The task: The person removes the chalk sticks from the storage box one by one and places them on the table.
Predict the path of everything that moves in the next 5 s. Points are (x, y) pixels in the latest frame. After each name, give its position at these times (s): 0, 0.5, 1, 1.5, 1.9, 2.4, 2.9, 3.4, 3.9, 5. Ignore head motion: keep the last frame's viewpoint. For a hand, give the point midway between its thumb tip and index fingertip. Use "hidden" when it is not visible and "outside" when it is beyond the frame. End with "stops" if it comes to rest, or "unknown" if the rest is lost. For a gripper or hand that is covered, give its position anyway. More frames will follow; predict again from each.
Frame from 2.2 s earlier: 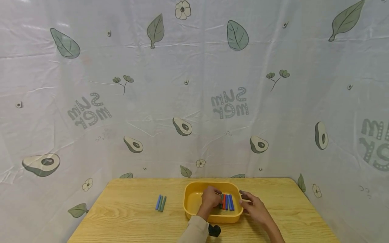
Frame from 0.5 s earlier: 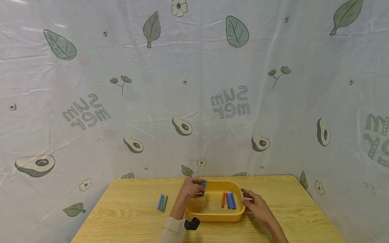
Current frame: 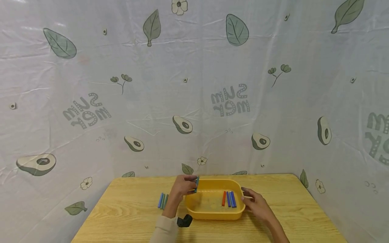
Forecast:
teal chalk stick: (196, 185) (189, 186) (174, 188) (161, 193) (157, 198) (158, 200) stops
left hand: (201, 181) (193, 183) (178, 184) (164, 191) (161, 195) (160, 198) (161, 198) (163, 192) (177, 184) (210, 183)

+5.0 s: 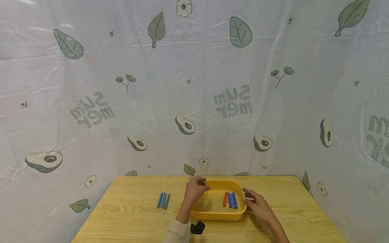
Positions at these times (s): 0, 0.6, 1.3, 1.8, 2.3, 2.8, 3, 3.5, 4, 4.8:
red chalk stick: (226, 199) (226, 199) (225, 200) (226, 200) (226, 198) (222, 196) (220, 195) (212, 190) (204, 186) (187, 187)
left hand: (212, 183) (225, 190) (230, 197) (230, 197) (230, 196) (227, 193) (225, 192) (217, 187) (208, 184) (191, 185)

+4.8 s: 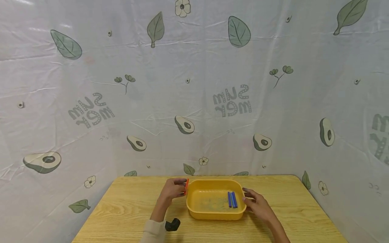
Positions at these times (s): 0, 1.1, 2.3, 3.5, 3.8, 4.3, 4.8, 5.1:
red chalk stick: (186, 187) (158, 193) (157, 200) stops
left hand: (190, 185) (161, 192) (159, 198) (188, 184) (199, 183) (217, 184) (228, 189) (232, 190)

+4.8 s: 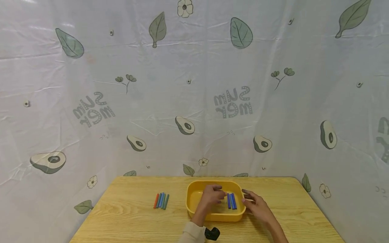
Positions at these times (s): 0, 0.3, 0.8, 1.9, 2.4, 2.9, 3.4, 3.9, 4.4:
dark blue chalk stick: (229, 201) (229, 201) (229, 201) (229, 200) (223, 196) (214, 191) (200, 187) (185, 187) (171, 188)
left hand: (228, 190) (232, 192) (233, 195) (232, 198) (228, 193) (219, 188) (205, 184) (189, 184) (174, 186)

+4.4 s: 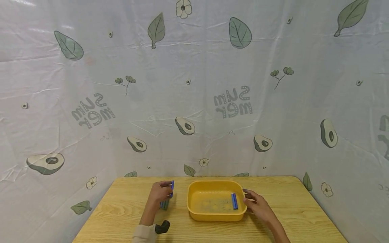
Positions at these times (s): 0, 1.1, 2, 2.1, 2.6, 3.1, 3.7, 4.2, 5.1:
dark blue chalk stick: (172, 189) (155, 199) stops
left hand: (175, 186) (158, 197) (159, 199) (159, 199) (160, 194) (176, 184) (201, 183) (223, 187) (237, 198)

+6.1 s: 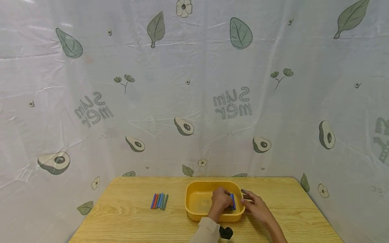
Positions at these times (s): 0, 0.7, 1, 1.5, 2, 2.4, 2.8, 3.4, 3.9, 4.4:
light blue chalk stick: (231, 201) (223, 195) (216, 191) (203, 187) (191, 186) (180, 188) (172, 190) (156, 193) (151, 199) (151, 201)
left hand: (236, 200) (227, 193) (220, 189) (207, 185) (195, 184) (184, 186) (175, 188) (159, 191) (154, 197) (154, 198)

